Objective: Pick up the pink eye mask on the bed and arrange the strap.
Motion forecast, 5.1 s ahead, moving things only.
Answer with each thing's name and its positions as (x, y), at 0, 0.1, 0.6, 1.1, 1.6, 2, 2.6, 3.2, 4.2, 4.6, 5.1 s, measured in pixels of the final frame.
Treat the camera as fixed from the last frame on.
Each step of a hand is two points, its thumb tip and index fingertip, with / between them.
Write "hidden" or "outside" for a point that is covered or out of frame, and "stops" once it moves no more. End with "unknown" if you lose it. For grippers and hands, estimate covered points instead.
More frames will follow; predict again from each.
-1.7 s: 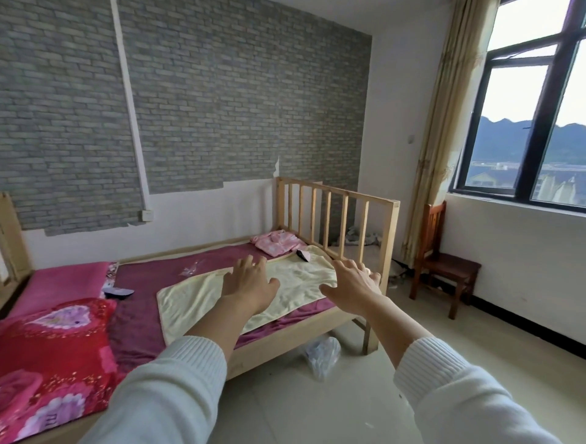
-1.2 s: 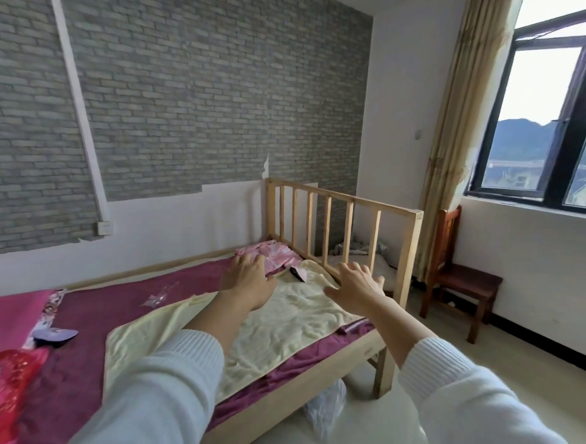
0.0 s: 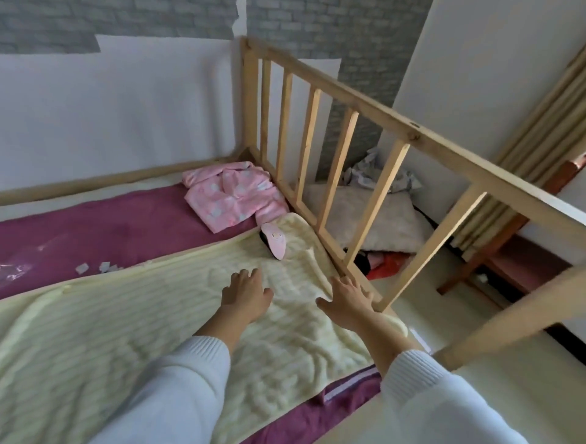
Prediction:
pink eye mask: (274, 241) (274, 241) (274, 241) (273, 244) (274, 245) (268, 264) (215, 286) (34, 334) (87, 312) (71, 310) (106, 329)
left hand: (266, 286)/(258, 276) (270, 278)/(262, 270) (266, 264)/(257, 264) (269, 246)/(269, 252) (271, 256)/(271, 251) (263, 257)/(263, 259) (207, 289)/(186, 269) (14, 362)/(12, 326) (68, 333)/(36, 359) (63, 323)/(55, 332) (97, 349)/(72, 370)
right hand: (316, 295)/(328, 279) (314, 284)/(325, 270) (296, 255)/(299, 250) (286, 252)/(283, 250) (282, 242)/(284, 243) (277, 263)/(269, 254) (215, 264)/(221, 273) (132, 347)/(128, 346) (173, 308)/(199, 302) (167, 276)/(148, 313) (180, 274)/(165, 266)

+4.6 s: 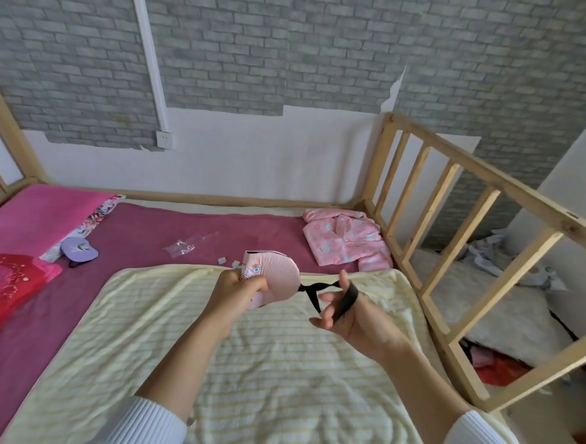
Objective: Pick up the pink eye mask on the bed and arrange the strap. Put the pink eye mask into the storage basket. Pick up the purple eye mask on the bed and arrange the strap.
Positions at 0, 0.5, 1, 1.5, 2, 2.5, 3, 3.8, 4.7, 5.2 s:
pink eye mask: (272, 276) (281, 298) (281, 304) (277, 335) outside hidden hidden hidden hidden hidden
left hand: (264, 283)/(259, 286) (276, 308)/(263, 314) (276, 318)/(273, 317) (280, 310)/(272, 317) (77, 411)/outside unknown
right hand: (337, 275)/(318, 295) (334, 279)/(330, 269) (303, 303)/(299, 299) (271, 327)/(275, 323) (138, 403)/(141, 404) outside unknown

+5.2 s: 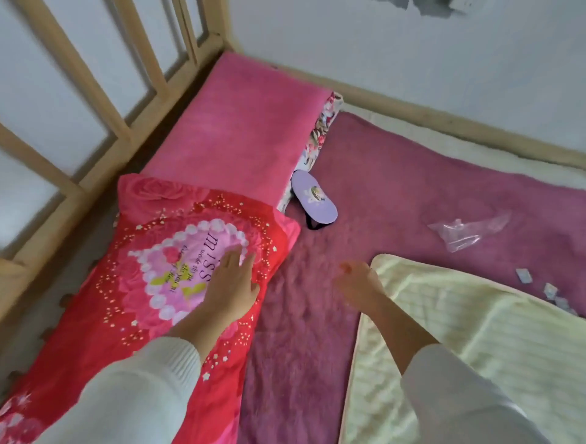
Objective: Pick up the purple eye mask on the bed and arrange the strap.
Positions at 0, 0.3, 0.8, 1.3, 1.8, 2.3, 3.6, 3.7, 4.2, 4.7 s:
purple eye mask: (314, 197) (314, 197) (309, 195) (278, 285) outside hidden hidden hidden hidden hidden
left hand: (256, 278)/(250, 246) (259, 260)/(256, 231) (260, 263)/(258, 233) (253, 269)/(259, 228) outside unknown
right hand: (335, 275)/(334, 273) (320, 242)/(329, 229) (327, 217)/(323, 214) (319, 265)/(305, 263) outside unknown

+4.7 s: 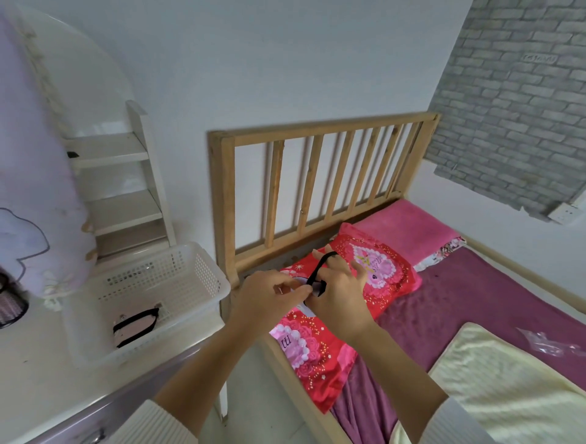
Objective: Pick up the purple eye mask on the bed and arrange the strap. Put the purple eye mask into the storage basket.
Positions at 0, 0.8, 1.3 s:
purple eye mask: (302, 289) (248, 294) (185, 288)
left hand: (310, 286)/(310, 286) (211, 277)/(215, 294) (171, 287)/(167, 288)
right hand: (310, 289)/(315, 294) (261, 290)/(262, 291) (195, 273)/(195, 271)

